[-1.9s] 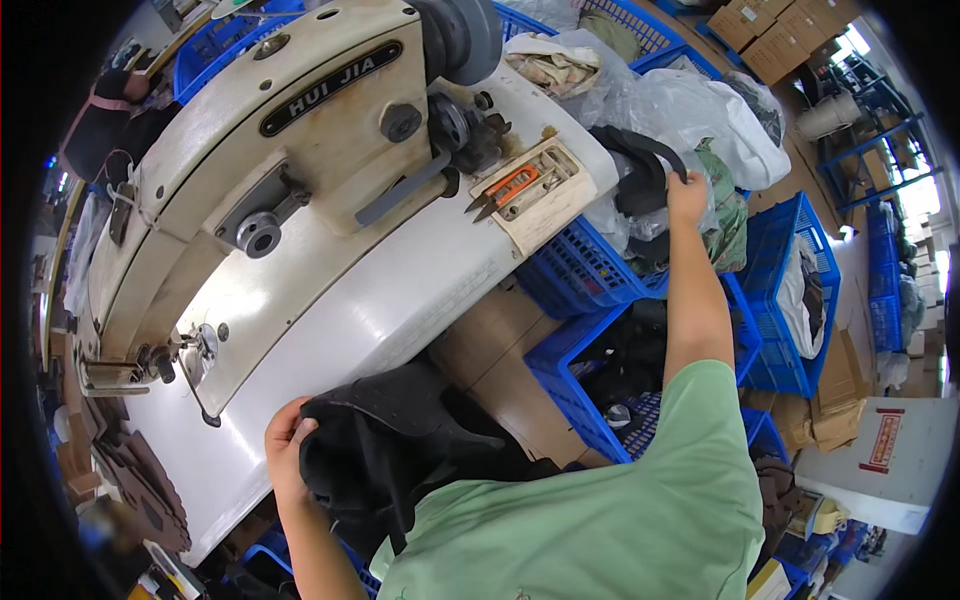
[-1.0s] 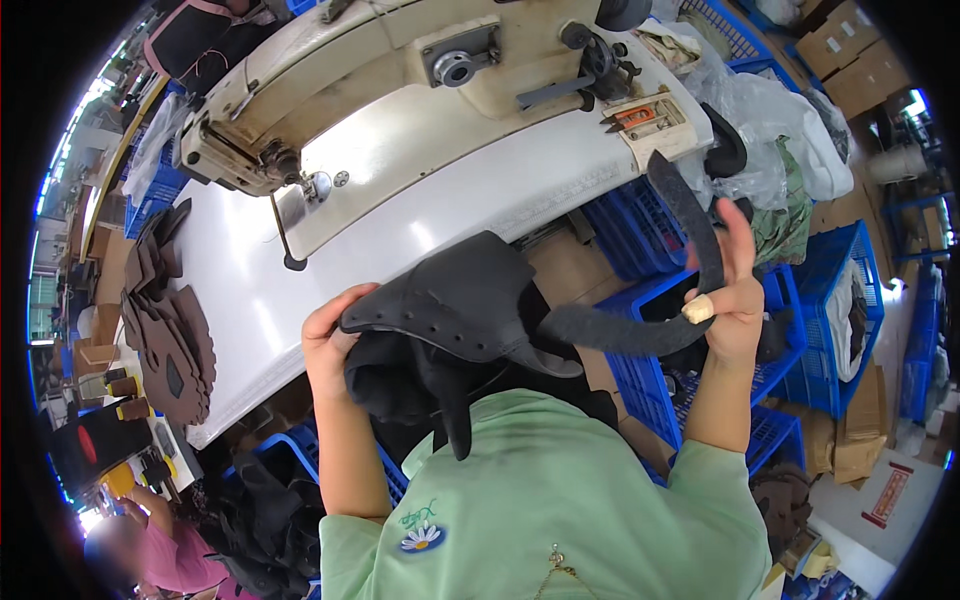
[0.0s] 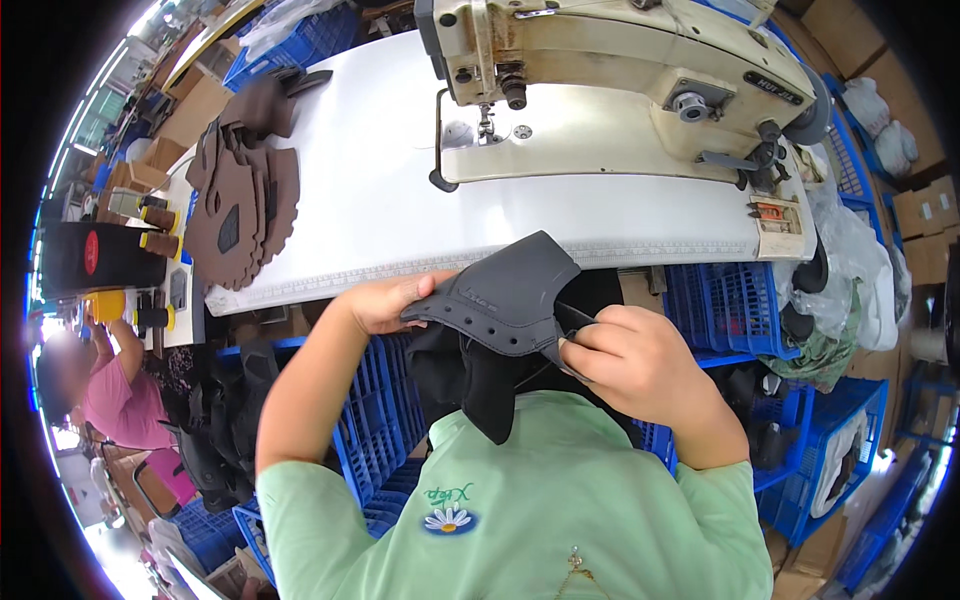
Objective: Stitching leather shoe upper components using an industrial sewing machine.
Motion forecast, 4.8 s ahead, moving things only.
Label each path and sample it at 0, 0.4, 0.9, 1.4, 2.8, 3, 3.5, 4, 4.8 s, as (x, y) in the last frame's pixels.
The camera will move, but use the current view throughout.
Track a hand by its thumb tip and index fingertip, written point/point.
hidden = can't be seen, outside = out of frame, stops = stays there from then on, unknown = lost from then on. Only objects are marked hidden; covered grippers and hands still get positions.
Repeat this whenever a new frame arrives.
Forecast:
black leather shoe upper: (492, 322) (501, 334) (451, 278) (443, 231) (444, 225) (446, 221) (445, 219) stops
curved black leather strip: (576, 321) (572, 320) (554, 368) (559, 246) (552, 235) (563, 210) (532, 242) (550, 213) (529, 218)
left hand: (433, 276)/(476, 290) (473, 340)/(513, 299) (450, 223)/(443, 201) (460, 182)/(442, 176) (466, 158)/(432, 168) (466, 151)/(432, 161) (465, 151)/(429, 162) (466, 151)/(432, 160) (465, 145)/(435, 156)
right hand: (576, 367)/(568, 352) (577, 360)/(563, 345) (524, 310)/(534, 297) (549, 185)/(539, 149) (515, 169)/(532, 153) (519, 148)/(532, 136) (514, 160)/(512, 151) (512, 151)/(520, 142) (508, 154)/(510, 146)

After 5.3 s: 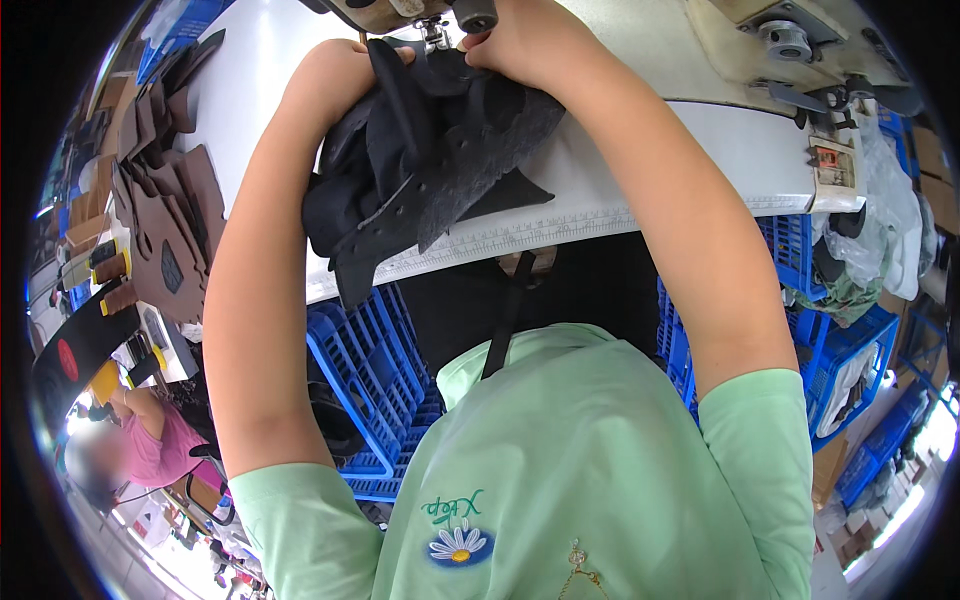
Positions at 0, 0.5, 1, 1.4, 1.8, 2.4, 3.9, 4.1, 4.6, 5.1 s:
black leather shoe upper: (405, 162) (404, 152) (405, 152) (405, 153) (406, 152) (397, 155) (377, 119) (369, 104) (359, 118) (356, 113)
curved black leather strip: (518, 132) (522, 120) (517, 125) (517, 125) (517, 125) (506, 147) (488, 84) (484, 64) (509, 73) (504, 121)
left hand: (412, 55)/(369, 74) (401, 47)/(378, 60) (410, 47)/(378, 64) (412, 49)/(383, 63) (409, 47)/(381, 60) (403, 92)/(373, 89) (287, 35)/(274, 35) (379, 222)/(388, 207) (487, 107)/(481, 86) (482, 133)/(478, 94)
right hand: (478, 57)/(484, 53) (477, 54)/(485, 46) (481, 52)/(483, 46) (480, 52)/(485, 47) (482, 56)/(485, 50) (468, 58)/(470, 47) (526, 83)/(502, 69) (528, 79)/(516, 65) (521, 89)/(495, 67) (540, 111)/(498, 87)

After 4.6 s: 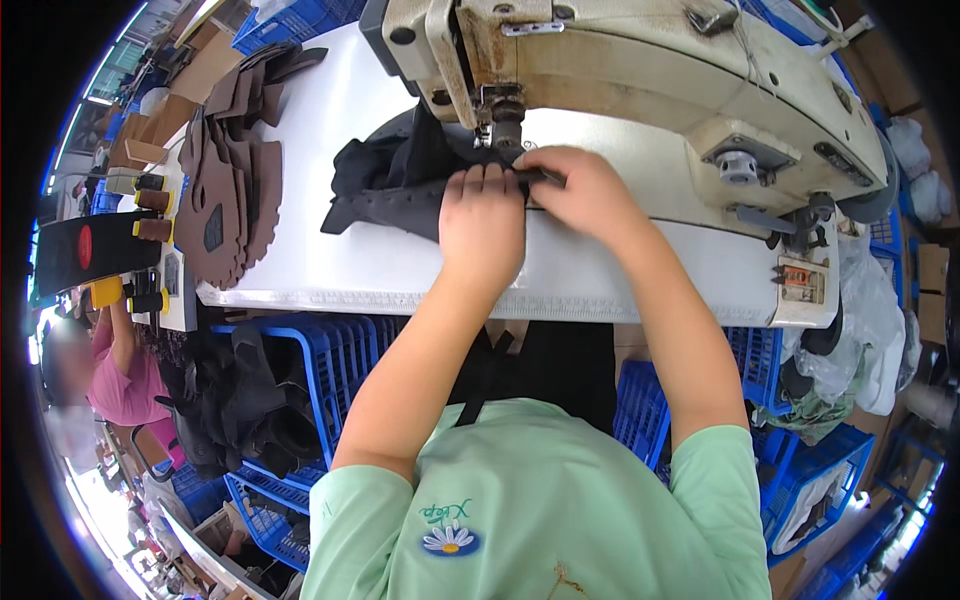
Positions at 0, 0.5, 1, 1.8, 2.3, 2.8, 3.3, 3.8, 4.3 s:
black leather shoe upper: (413, 177) (411, 172) (399, 158) (396, 136) (399, 129) (399, 123) (398, 123) (394, 127) (388, 126)
curved black leather strip: (533, 175) (519, 213) (501, 201) (487, 190) (484, 177) (492, 189) (499, 190) (485, 199) (471, 202)
left hand: (510, 198)/(509, 181) (500, 218)/(506, 187) (491, 210)/(501, 181) (466, 198)/(484, 179) (462, 184)/(481, 168) (454, 185)/(480, 165) (453, 175)/(473, 162) (457, 179)/(473, 165) (449, 187)/(473, 164)
right hand: (538, 190)/(524, 168) (548, 211)/(521, 184) (537, 214)/(516, 181) (509, 206)/(501, 179) (504, 198)/(497, 170) (519, 197)/(503, 170) (520, 197)/(508, 171) (506, 210)/(499, 178) (494, 218)/(488, 181)

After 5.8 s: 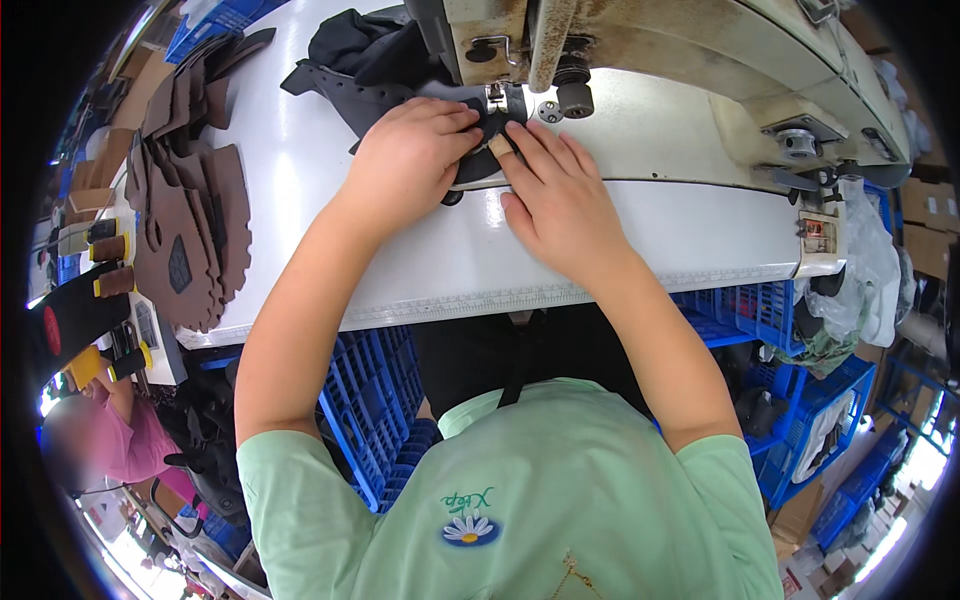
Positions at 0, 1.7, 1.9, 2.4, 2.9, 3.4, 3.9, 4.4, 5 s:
black leather shoe upper: (375, 75) (348, 88) (345, 90) (361, 99) (354, 92) (361, 77) (351, 94) (358, 112) (358, 105)
curved black leather strip: (483, 159) (496, 128) (497, 126) (469, 115) (482, 107) (500, 111) (493, 123) (485, 136) (492, 129)
left hand: (443, 154)/(477, 129) (460, 134)/(469, 126) (465, 134)/(470, 124) (352, 195)/(363, 180) (342, 133)/(329, 94) (350, 97)/(349, 58) (357, 111)/(338, 96) (360, 213)/(348, 195) (374, 178)/(398, 130)
right hand: (512, 193)/(505, 149) (507, 191)/(508, 147) (505, 189)/(512, 142) (490, 183)/(478, 141) (457, 168)/(439, 131) (458, 167)/(442, 130) (431, 203)/(413, 169) (400, 214)/(392, 193) (413, 222)/(402, 204)

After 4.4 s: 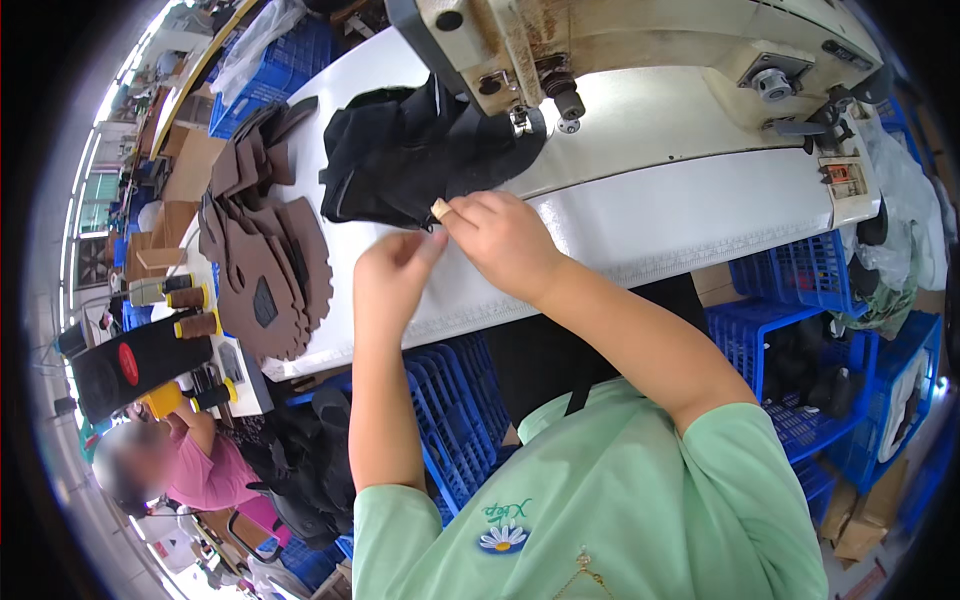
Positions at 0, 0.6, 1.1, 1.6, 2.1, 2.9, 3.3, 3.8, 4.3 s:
black leather shoe upper: (408, 154) (407, 149) (416, 154) (418, 156) (427, 174) (440, 176) (452, 179) (459, 186) (459, 186)
curved black leather strip: (518, 156) (522, 149) (533, 140) (530, 144) (534, 136) (531, 137) (531, 132) stops
left hand: (426, 237)/(413, 225) (432, 207)/(445, 165) (426, 204)/(446, 172) (438, 221)/(451, 194) (462, 230)/(478, 200) (477, 230)/(506, 199) (499, 228)/(523, 193) (506, 231)/(524, 201) (502, 239)/(523, 210)
right hand: (460, 233)/(450, 216) (472, 238)/(460, 225) (516, 199)/(497, 174) (517, 198)/(505, 178) (524, 196)/(515, 176) (538, 182)/(525, 166) (549, 171)/(535, 159) (554, 164)/(538, 156) (542, 184)/(544, 165)

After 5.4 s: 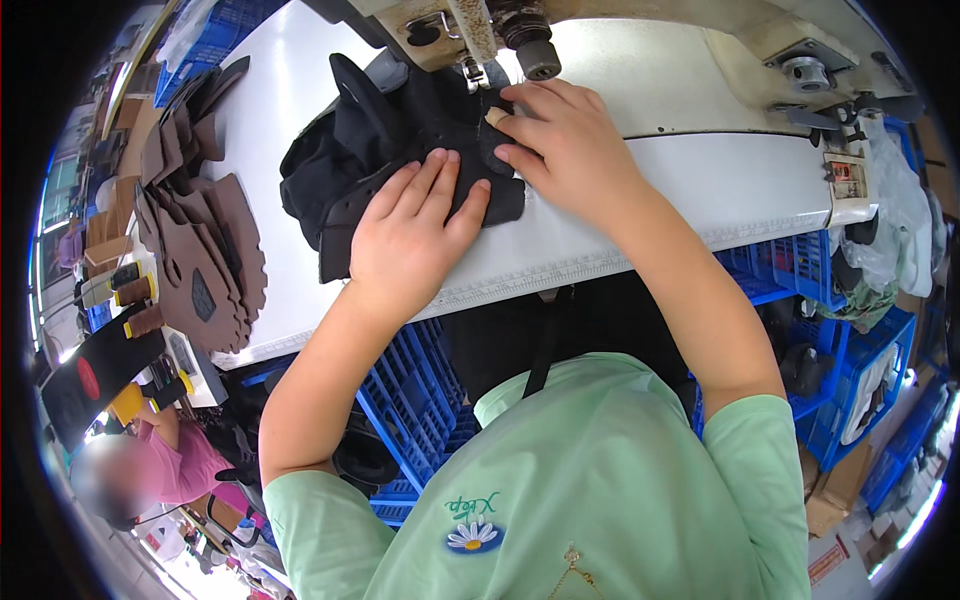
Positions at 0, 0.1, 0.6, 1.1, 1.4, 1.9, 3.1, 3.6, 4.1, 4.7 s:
black leather shoe upper: (394, 153) (396, 154) (403, 148) (399, 135) (399, 127) (393, 117) (389, 110) (376, 97) (368, 84) (375, 91)
left hand: (453, 217)/(480, 185) (456, 216)/(483, 184) (476, 205)/(495, 171) (482, 185)/(496, 153) (478, 172)/(501, 137) (483, 161)/(489, 130) (472, 158)/(487, 117) (448, 145)/(476, 106) (432, 133)/(463, 103) (501, 133)/(488, 100)
right hand: (505, 153)/(498, 120) (508, 151)/(500, 118) (515, 134)/(506, 110) (517, 116)/(510, 98) (516, 101)/(510, 87) (515, 93)/(508, 81) (542, 102)/(510, 98) (542, 95)/(507, 85) (545, 94)/(505, 83) (546, 71)/(520, 69)

